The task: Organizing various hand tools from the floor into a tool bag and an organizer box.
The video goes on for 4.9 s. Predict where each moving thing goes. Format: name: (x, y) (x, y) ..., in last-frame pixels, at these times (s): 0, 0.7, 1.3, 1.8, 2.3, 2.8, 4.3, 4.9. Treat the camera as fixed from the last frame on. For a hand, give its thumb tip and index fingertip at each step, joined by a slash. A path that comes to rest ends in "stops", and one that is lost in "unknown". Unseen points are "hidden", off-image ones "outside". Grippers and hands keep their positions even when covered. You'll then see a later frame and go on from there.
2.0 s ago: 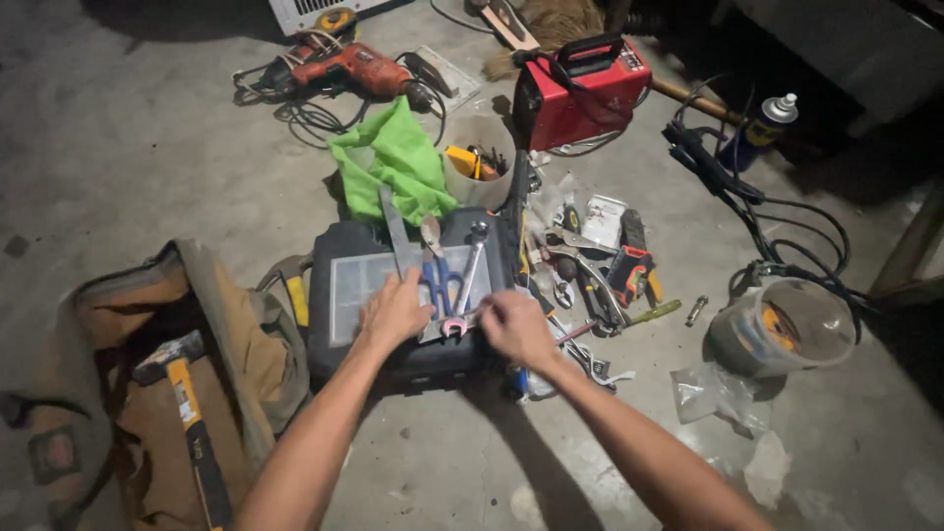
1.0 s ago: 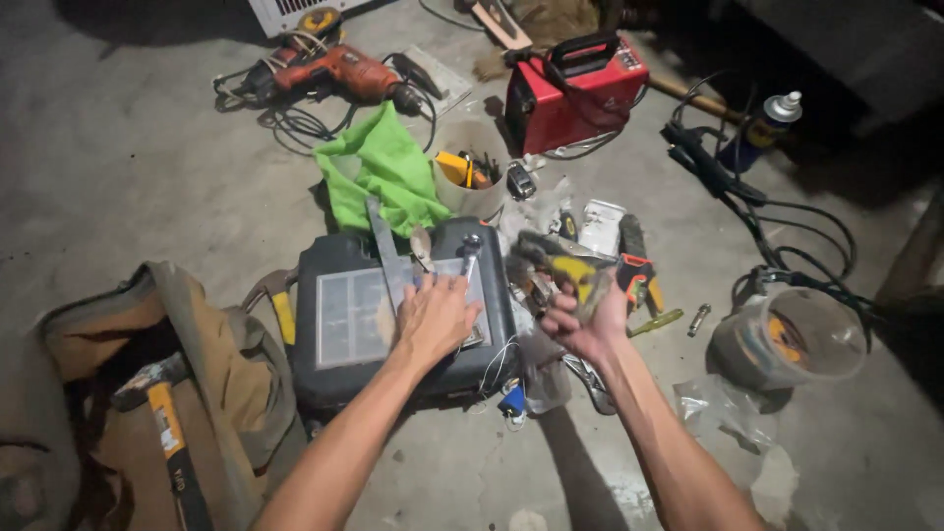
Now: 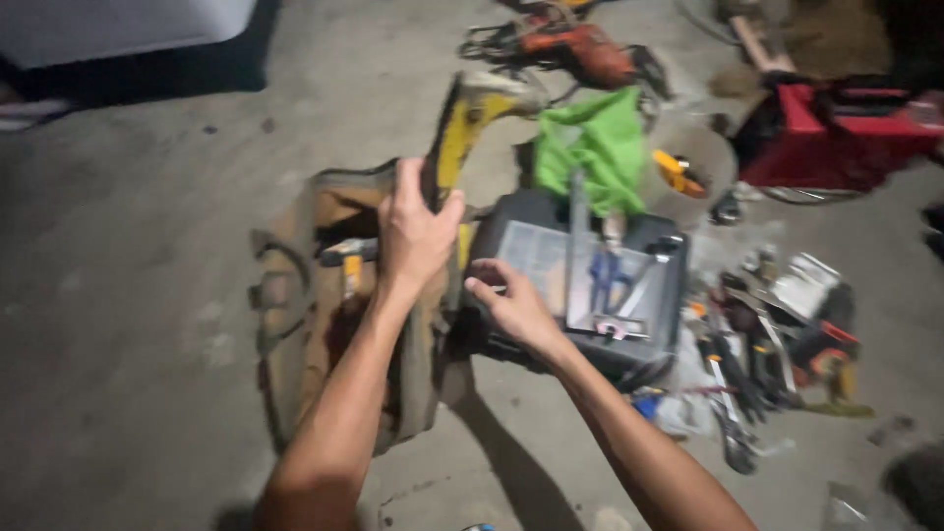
yellow hand riveter with black handles: (451, 145) (362, 255) (377, 290) (356, 304) (356, 295) (356, 295) hidden hidden
small sledgehammer with orange and black handle: (351, 280) (351, 280) (351, 280) (351, 280) (343, 312) (347, 316) (346, 302) (355, 296)
brown canvas tool bag: (354, 310) (365, 302) (365, 302) (355, 307) (359, 303) (349, 304) (356, 291) (362, 277)
steel try square: (578, 258) (578, 258) (578, 258) (578, 258) (578, 258) (578, 258) (578, 258) (584, 230)
left hand: (458, 188)/(434, 160) (379, 272)/(353, 260) (388, 306)/(375, 295) (357, 332)/(324, 298) (358, 326)/(351, 312) (361, 317)/(351, 318) (357, 348)/(346, 331) (624, 286)/(611, 275)
right hand: (470, 283)/(474, 266) (415, 296)/(412, 263) (414, 299)/(412, 264) (405, 313)/(406, 276) (338, 463)/(340, 442) (333, 474)/(327, 452) (451, 402)/(438, 387) (624, 346)/(630, 314)

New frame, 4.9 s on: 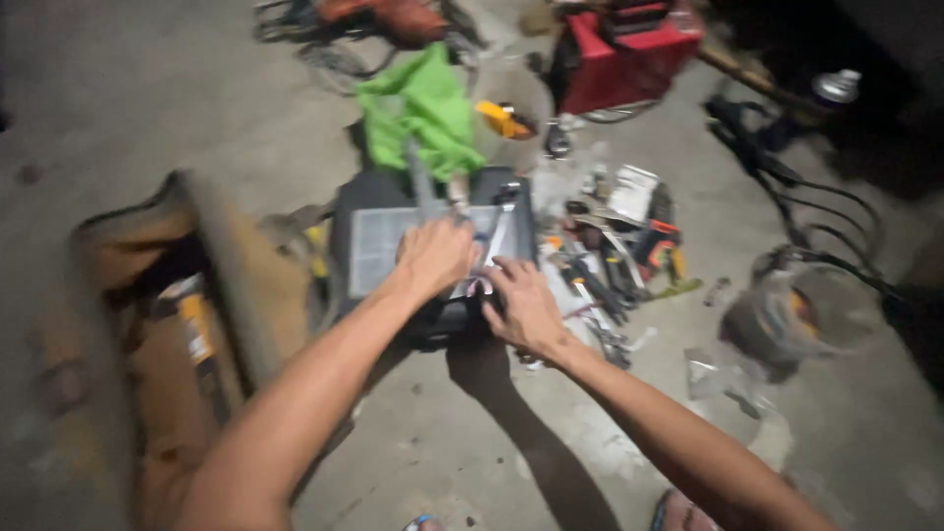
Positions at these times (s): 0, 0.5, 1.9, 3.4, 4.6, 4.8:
brown canvas tool bag: (170, 354) (170, 354) (170, 354) (170, 354) (200, 331) (205, 329)
silver locking pliers: (612, 240) (612, 240) (663, 206) (296, 205) (216, 340) (216, 325)
steel try square: (425, 204) hidden (394, 277) stops
left hand: (470, 249)/(458, 242) (497, 253)/(486, 232) (601, 250)/(592, 232) (325, 241)/(331, 242) (237, 342)/(211, 336) (241, 344)/(201, 334)
right hand: (487, 306)/(482, 274) (578, 279)/(581, 265) (681, 237)/(661, 260) (338, 257)/(329, 212) (262, 343)/(246, 279) (264, 341)/(242, 278)

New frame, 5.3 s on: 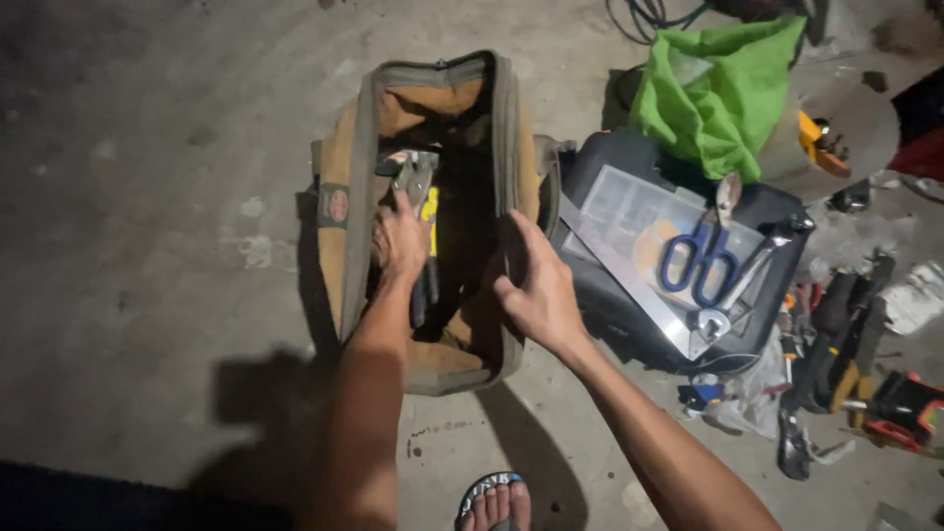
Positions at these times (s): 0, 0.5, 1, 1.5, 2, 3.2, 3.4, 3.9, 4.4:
brown canvas tool bag: (431, 224) (434, 224) (408, 209) stops
silver locking pliers: (410, 195) (388, 209) (399, 224) (413, 243) stops
slim black folding knife: hidden hidden hidden hidden hidden (788, 354) (750, 339) (707, 365) (704, 368)
left hand: (419, 220)/(399, 190) (384, 223)/(388, 229) (474, 125)/(470, 128) (793, 314)/(780, 305) (830, 350)/(825, 338) (801, 324)/(823, 294) (768, 327)/(786, 283) (717, 303)/(732, 297) (731, 297)/(738, 295)
right hand: (506, 279)/(517, 211) (513, 284)/(526, 216) (572, 281)/(585, 238) (821, 355)/(825, 347) (829, 386)/(843, 394) (787, 363)/(771, 345) (742, 348)/(727, 337) (726, 317)/(709, 313) (712, 341)/(704, 308)

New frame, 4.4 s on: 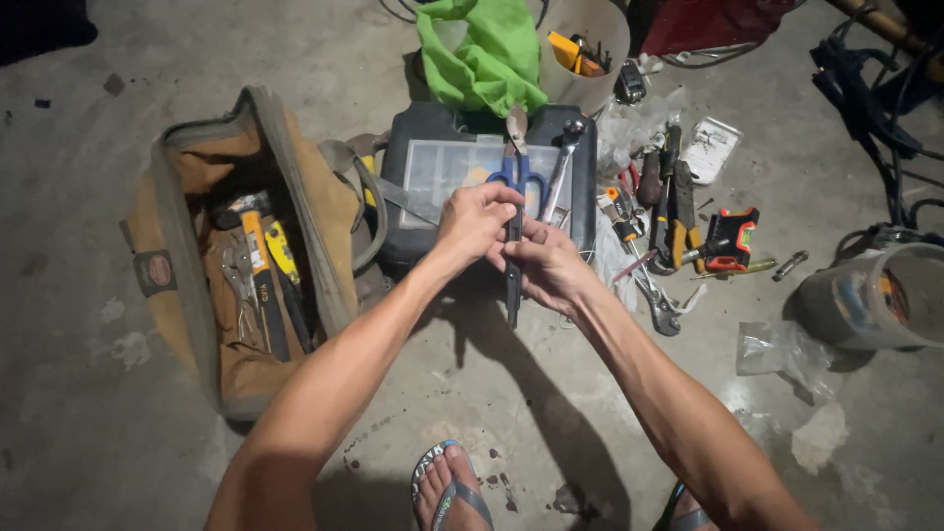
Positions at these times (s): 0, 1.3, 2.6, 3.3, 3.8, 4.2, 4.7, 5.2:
brown canvas tool bag: (243, 254) (243, 254) (243, 254) (243, 254) (243, 254) (243, 254) (243, 254) (276, 250)
slim black folding knife: (513, 270) (556, 221) (481, 182) stops
dark blade tool with yellow handle: (684, 207) (684, 207) (684, 207) (700, 213) (722, 213) (583, 115) (247, 195) hidden
left hand: (512, 202)/(520, 198) (545, 267)/(549, 252) (489, 192)/(474, 183) (595, 219)/(598, 216) (647, 246)/(642, 245) (594, 150)/(569, 132) (230, 189)/(245, 191) (329, 269)/(320, 273)
right hand: (509, 244)/(495, 221) (577, 194)/(539, 205) (533, 235)/(542, 210) (665, 235)/(675, 230) (726, 231)/(728, 232) (578, 173)/(577, 156) (304, 237)/(341, 199) (340, 243)/(359, 217)

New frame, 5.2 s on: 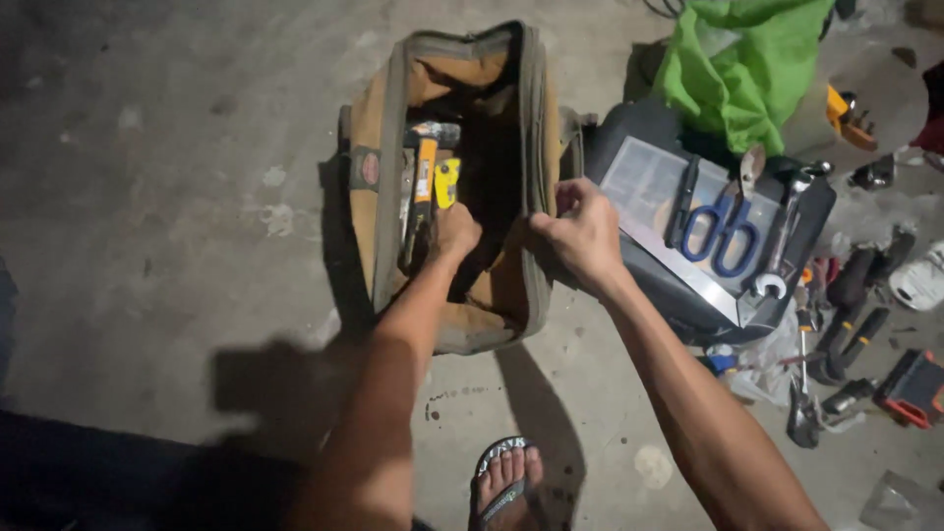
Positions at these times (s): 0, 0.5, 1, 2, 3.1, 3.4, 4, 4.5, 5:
brown canvas tool bag: (454, 192) (445, 196) (445, 196) (430, 201) (426, 207) (426, 207) (423, 207) (435, 200) (437, 195)
claw hammer with yellow and black handle: (559, 160) (559, 160) (559, 160) (559, 160) (559, 178) (554, 107) (410, 135) (432, 213) (447, 215)
left hand: (475, 226)/(463, 225) (455, 250)/(453, 246) (595, 113)/(594, 104) (546, 264)/(536, 255) (566, 218)/(559, 220) (564, 154)/(557, 162) (423, 156)/(413, 152) (441, 227)/(436, 242) (454, 211)/(441, 203)
right hand: (535, 216)/(558, 199) (591, 239)/(593, 231) (670, 284)/(685, 262) (682, 324)/(690, 267) (688, 328)/(700, 275) (627, 298)/(658, 247) (501, 216)/(520, 202) (522, 214)/(532, 213) (523, 212)/(540, 218)

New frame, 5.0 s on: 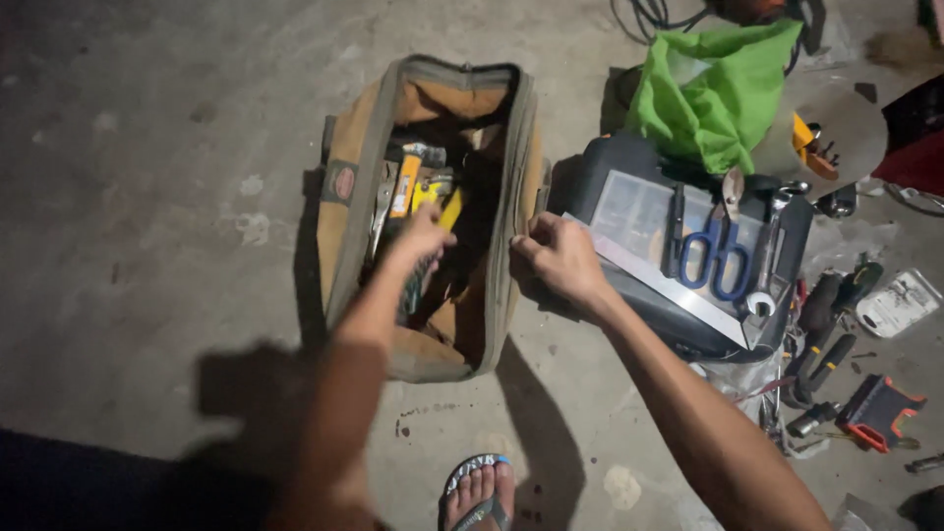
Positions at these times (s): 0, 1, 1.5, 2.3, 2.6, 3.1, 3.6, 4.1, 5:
brown canvas tool bag: (431, 218) (442, 221) (439, 228) (416, 206) stops
screwdriver with black and orange handle: (858, 289) (858, 289) (858, 289) (858, 289) (858, 289) (858, 289) (858, 289) (861, 325) (725, 268)
orange and black utility knife: (757, 327) (757, 327) (757, 327) (757, 327) (757, 327) (757, 327) (757, 327) (743, 282) (714, 192)
left hand: (447, 233)/(434, 225) (457, 216)/(456, 230) (454, 225)/(441, 240) (654, 155)/(643, 154) (784, 272)/(764, 265) (852, 337)/(850, 328) (767, 380)/(766, 365) (793, 385)/(770, 375) (826, 257)/(801, 258)
right hand: (518, 239)/(534, 245) (528, 236)/(542, 247) (529, 240)/(543, 249) (679, 285)/(673, 286) (800, 334)/(796, 332) (852, 393)/(853, 388) (807, 370)/(834, 368) (921, 361)/(913, 354) (822, 386)/(854, 387)

